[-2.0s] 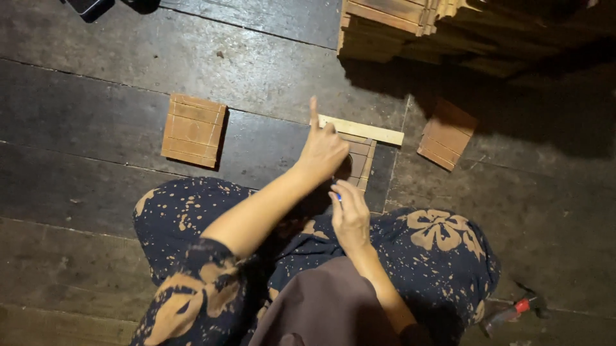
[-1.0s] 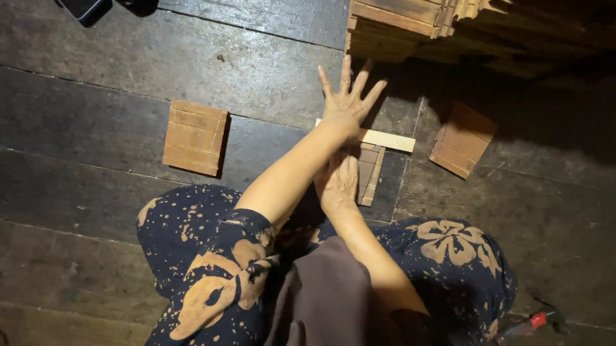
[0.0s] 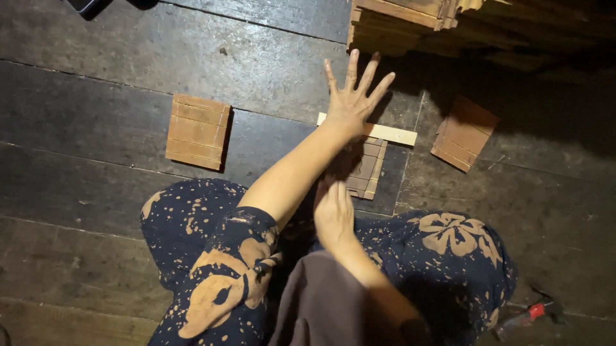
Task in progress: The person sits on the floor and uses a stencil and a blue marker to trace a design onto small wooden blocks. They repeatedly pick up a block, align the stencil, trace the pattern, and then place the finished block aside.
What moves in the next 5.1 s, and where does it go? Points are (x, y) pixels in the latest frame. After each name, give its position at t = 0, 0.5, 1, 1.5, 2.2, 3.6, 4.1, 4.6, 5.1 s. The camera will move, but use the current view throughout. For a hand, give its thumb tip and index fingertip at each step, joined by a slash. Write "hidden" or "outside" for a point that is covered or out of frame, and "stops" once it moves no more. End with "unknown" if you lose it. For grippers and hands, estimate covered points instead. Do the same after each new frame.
blue marker: hidden (390, 164) (362, 141) (364, 135) hidden (363, 177) (364, 170) (363, 176) (355, 165)
dark brown stencil with cutout: (363, 167) (356, 165) (350, 166) (354, 164) (356, 164) stops
left hand: (359, 127)/(393, 72) (346, 144)/(346, 145) (341, 184)/(345, 150) (339, 178)/(345, 148) (335, 173)/(347, 149) (339, 183)/(345, 149) (339, 182)/(346, 150) (339, 181)/(344, 149) (335, 179)/(344, 150)
right hand: (331, 195)/(329, 180) (382, 161)/(387, 155) (355, 136)/(359, 131) (359, 135)/(358, 129) (379, 142)/(378, 141) (357, 174)/(357, 176) (359, 174)/(359, 171) (363, 178)/(359, 173) (354, 176)/(349, 171)

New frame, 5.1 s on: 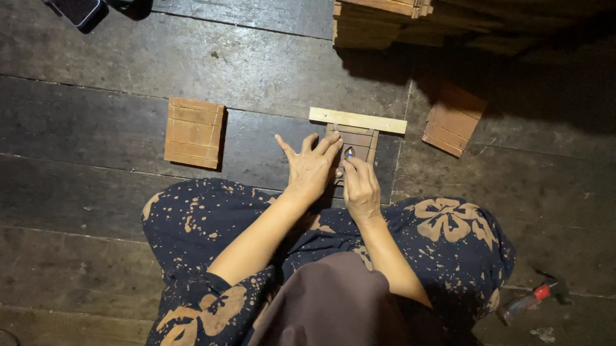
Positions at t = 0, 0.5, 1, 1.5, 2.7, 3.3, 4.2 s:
blue marker: (349, 157) hidden hidden hidden hidden (371, 167) (340, 212)
left hand: (331, 172)/(338, 143) (329, 163)/(341, 144) (333, 159)/(342, 146) (333, 160)/(343, 144) (336, 172)/(340, 143) stops
right hand: (349, 167)/(344, 162) (340, 161)/(342, 162) (338, 161)/(337, 167) (336, 165)/(336, 170) (348, 156)/(348, 158) (364, 169)/(363, 164) (331, 201)/(328, 200)

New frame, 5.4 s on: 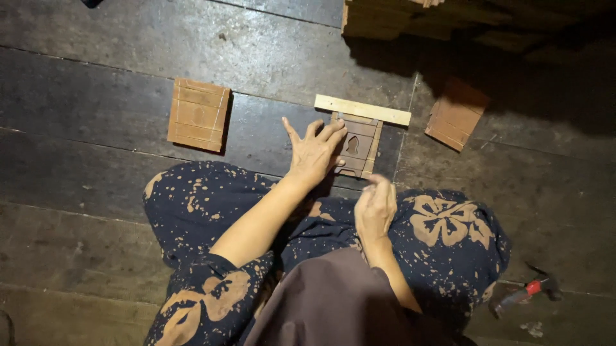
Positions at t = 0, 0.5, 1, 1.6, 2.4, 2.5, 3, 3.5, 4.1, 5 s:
dark brown stencil with cutout: (353, 145) (382, 151) (404, 153) (405, 153) (402, 152) (402, 152) (401, 152) (402, 150) (408, 150) (364, 149)
grooved wooden block: (353, 145) (352, 143) (351, 147) (202, 109) (195, 110) stops
grooved wooden block: hidden hidden outside outside outside outside outside (344, 154) (338, 151) (346, 140)
left hand: (340, 160)/(345, 130) (329, 158)/(335, 132) (357, 179)/(348, 129) (233, 136)/(186, 89) outside outside (408, 27)/outside (323, 152)/(349, 142) (329, 184)/(333, 143) (338, 172)/(335, 131)
right hand: (371, 186)/(368, 178) (363, 173)/(397, 157) (386, 171)/(414, 165) (388, 171)/(415, 164) (383, 165)/(411, 164) (384, 166)/(411, 163) (381, 167)/(410, 163) (384, 168)/(415, 157) (390, 167)/(419, 158) (347, 171)/(379, 152)

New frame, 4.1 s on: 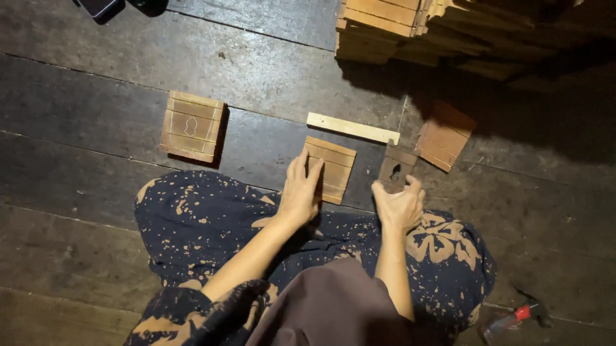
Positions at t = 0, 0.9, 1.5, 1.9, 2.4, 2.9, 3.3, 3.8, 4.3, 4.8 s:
blue marker: hidden hidden hidden hidden (380, 186) (373, 161) (368, 160) (385, 171) (379, 154) (374, 199)
dark brown stencil with cutout: (396, 171) (353, 168) (346, 164) stops
grooved wooden block: (326, 170) (334, 160) (338, 162) stops
left hand: (317, 201)/(322, 162) (327, 191)/(324, 151) (331, 195)/(332, 163) (328, 191)/(330, 162) (339, 190)/(339, 161) stops
right hand: (378, 187)/(407, 179) (335, 189)/(367, 173) (343, 191)/(362, 180) (342, 188)/(361, 175) (422, 177)/(388, 175) (371, 170)/(381, 162) (368, 168)/(375, 160) (377, 172)/(385, 162) (376, 153)/(376, 147) (370, 201)/(369, 201)

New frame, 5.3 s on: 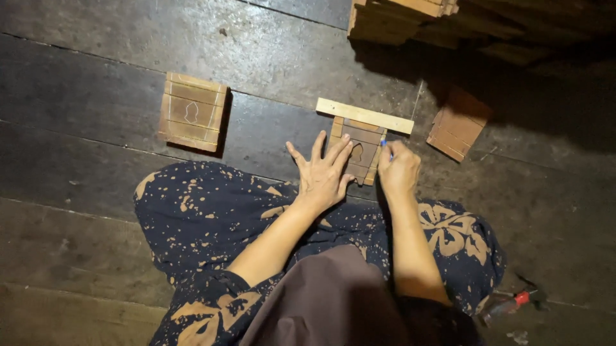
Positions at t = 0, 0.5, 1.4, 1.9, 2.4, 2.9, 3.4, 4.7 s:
blue marker: (387, 148) (367, 199) hidden hidden hidden hidden (395, 153) (365, 127)
dark brown stencil with cutout: (357, 152) (356, 154) (366, 142) (364, 143) (362, 144) (361, 154) (362, 155) (355, 154)
left hand: (348, 177)/(349, 146) (348, 165)/(349, 147) (368, 115)/(401, 75) (361, 110)/(404, 67) (368, 113)/(401, 68) (363, 108)/(403, 70) (355, 132)/(356, 128) (345, 173)/(348, 144)
right hand: (384, 152)/(383, 152) (365, 206)/(360, 196) (337, 152)/(337, 155) (335, 162)/(332, 165) (351, 162)/(344, 175) (335, 188)/(334, 196) (389, 155)/(388, 151) (359, 127)/(360, 123)

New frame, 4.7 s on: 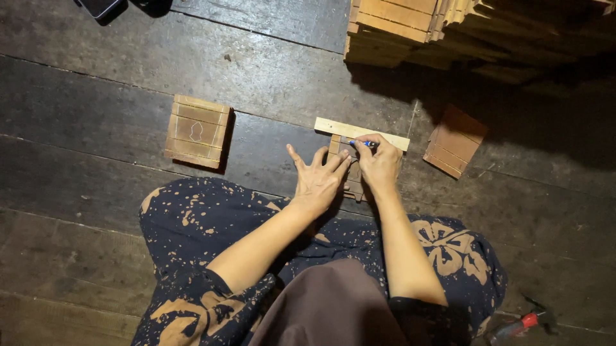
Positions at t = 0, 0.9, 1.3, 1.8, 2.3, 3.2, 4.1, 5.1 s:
blue marker: (363, 143) (369, 169) (372, 181) (361, 174) (362, 177) (367, 179) (365, 174) (355, 171)
right hand: (357, 143)/(357, 139) (376, 149)/(372, 147) (368, 180)/(371, 175) (357, 177)/(358, 173) (357, 176)/(358, 175) (361, 176)/(362, 176) (361, 175)/(361, 172) (356, 185)/(348, 177)

